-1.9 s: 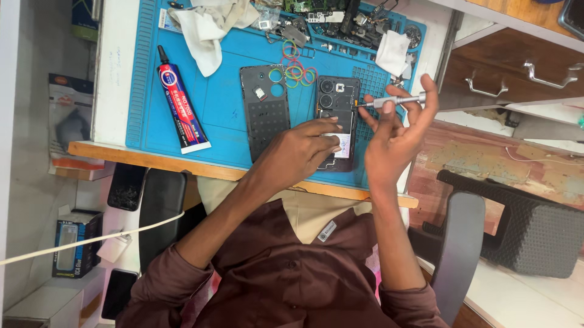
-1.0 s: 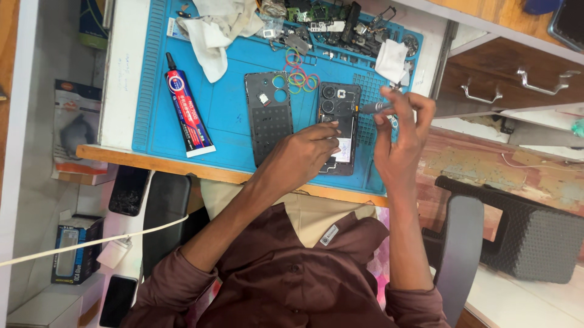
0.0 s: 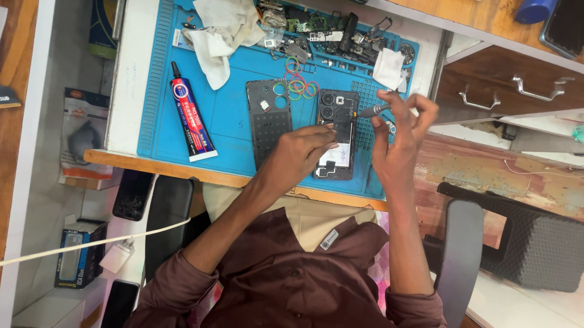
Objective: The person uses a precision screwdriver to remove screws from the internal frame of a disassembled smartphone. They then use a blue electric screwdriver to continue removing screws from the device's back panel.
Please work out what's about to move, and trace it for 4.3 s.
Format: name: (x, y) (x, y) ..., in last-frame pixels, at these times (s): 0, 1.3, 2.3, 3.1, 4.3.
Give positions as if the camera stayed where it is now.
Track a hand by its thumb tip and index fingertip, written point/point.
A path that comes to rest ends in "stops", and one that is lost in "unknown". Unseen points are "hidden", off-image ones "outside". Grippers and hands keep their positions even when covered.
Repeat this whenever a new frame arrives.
silver precision screwdriver: (372, 111) (364, 138) (380, 101) (373, 109) (352, 111)
left hand: (332, 147)/(334, 137) (331, 147)/(334, 135) (332, 147)/(331, 139) (330, 147)/(330, 141) (309, 121)/(308, 115)
right hand: (378, 116)/(383, 94) (348, 142)/(393, 114) (366, 105)/(408, 77) (357, 114)/(402, 83) (350, 117)/(350, 90)

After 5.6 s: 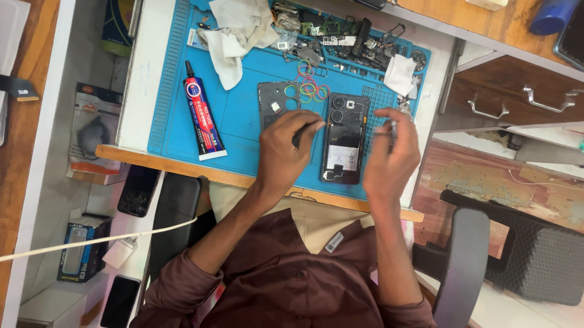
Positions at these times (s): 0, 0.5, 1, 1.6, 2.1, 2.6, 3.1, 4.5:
black smartphone with back cover removed: (345, 138) (349, 136) (378, 142) (364, 140) (339, 156) (331, 160) (335, 154) (344, 151)
left hand: (318, 124)/(317, 120) (313, 118)/(311, 112) (329, 137)/(335, 135) (322, 126)/(324, 127) (309, 118)/(314, 114) (300, 114)/(304, 113) (302, 112)/(308, 115) (305, 112)/(308, 118)
right hand: (382, 127)/(383, 113) (331, 141)/(375, 121) (404, 154)/(372, 107) (400, 143)/(336, 116) (372, 161)/(323, 124) (369, 166)/(320, 127) (369, 157)/(317, 124) (376, 149)/(327, 121)

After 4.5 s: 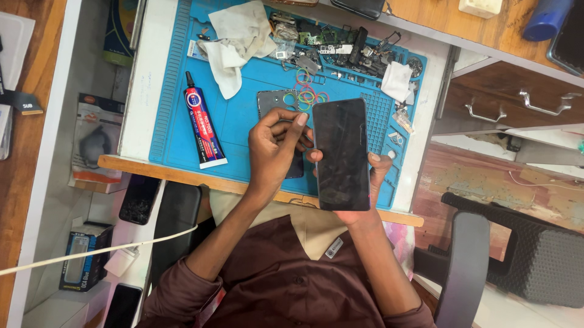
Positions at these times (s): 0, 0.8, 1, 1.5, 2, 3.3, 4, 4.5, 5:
black smartphone with back cover removed: (342, 155) (342, 154) (342, 154) (342, 155) (336, 156) (351, 143) stops
silver precision screwdriver: hidden hidden hidden hidden hidden (374, 148) (377, 120) (371, 121) (378, 123)
left hand: (303, 118)/(306, 123) (302, 117)/(304, 123) (301, 117)/(304, 122) (302, 117)/(304, 121) (301, 118)/(303, 120) (310, 123)/(312, 127) (326, 143)/(333, 138) stops
right hand: (373, 152)/(325, 126) (372, 151)/(330, 125) (373, 153)/(333, 126) (374, 154)/(332, 127) (368, 151)/(320, 129) (335, 142)/(377, 118) (372, 120)/(416, 84) (366, 121)/(407, 85) (379, 121)/(415, 86)

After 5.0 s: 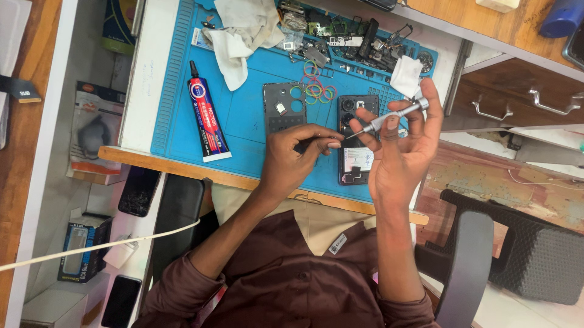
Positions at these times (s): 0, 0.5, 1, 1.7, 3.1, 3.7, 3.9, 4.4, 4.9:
silver precision screwdriver: (388, 119) (381, 119) (389, 113) (378, 110) (378, 108) (355, 114) (362, 114) (359, 115) (356, 115)
left hand: (331, 139)/(338, 135) (334, 139)/(339, 137) (319, 124)/(323, 120) (322, 127)/(326, 124) (326, 130)/(328, 126) (326, 130)/(328, 126) (325, 130)/(327, 127) (323, 131)/(325, 128) (324, 132)/(330, 125)
right hand: (390, 117)/(427, 82) (381, 119)/(415, 86) (392, 108)/(418, 89) (374, 107)/(403, 87) (370, 106)/(405, 80) (358, 119)/(358, 95) (371, 123)/(365, 95) (353, 122)/(363, 96) (359, 122)/(366, 89)

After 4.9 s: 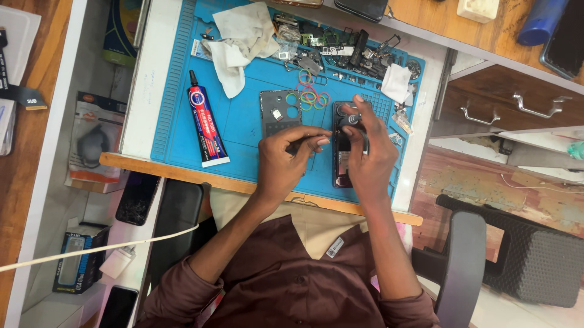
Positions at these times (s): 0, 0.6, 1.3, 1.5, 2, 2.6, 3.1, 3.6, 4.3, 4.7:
silver precision screwdriver: (350, 120) (381, 127) (369, 131) (371, 130) (406, 100) (398, 102) stops
left hand: (321, 137)/(327, 130) (316, 137)/(327, 131) (318, 138)/(327, 132) (317, 138)/(329, 130) (329, 138)/(331, 133) stops
right hand: (354, 128)/(359, 96) (370, 133)/(423, 105) (357, 136)/(411, 104) (361, 135)/(415, 105) (390, 102)/(438, 78) (382, 106)/(432, 78) (382, 103)/(429, 80) stops

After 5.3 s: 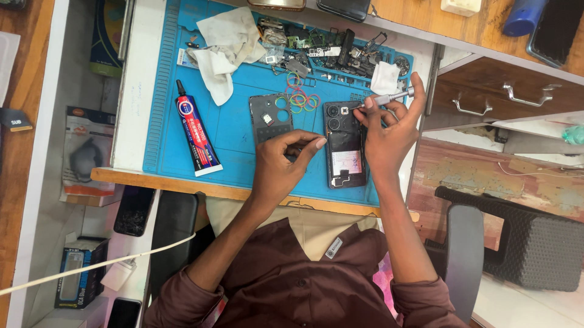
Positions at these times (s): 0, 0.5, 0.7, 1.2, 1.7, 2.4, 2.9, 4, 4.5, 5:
silver precision screwdriver: (384, 99) (383, 100) (385, 100) (394, 99) (395, 100) (389, 99) (373, 100) (364, 98) (373, 96) (386, 117)
left hand: (321, 141)/(321, 138) (327, 156)/(342, 141) (330, 150)/(344, 133) (340, 145)/(345, 132) (347, 127)/(344, 124) (347, 128)/(346, 118) (349, 127)/(344, 124) (334, 152)/(333, 144) (329, 146)/(329, 138) (314, 141)/(326, 130)
right hand: (369, 100)/(416, 73) (366, 99)/(414, 73) (368, 98)/(416, 73) (378, 99)/(427, 76) (380, 101)/(429, 77) (372, 100)/(422, 72) (367, 106)/(386, 75) (372, 105)/(372, 69) (367, 103)/(387, 69) (375, 123)/(425, 92)

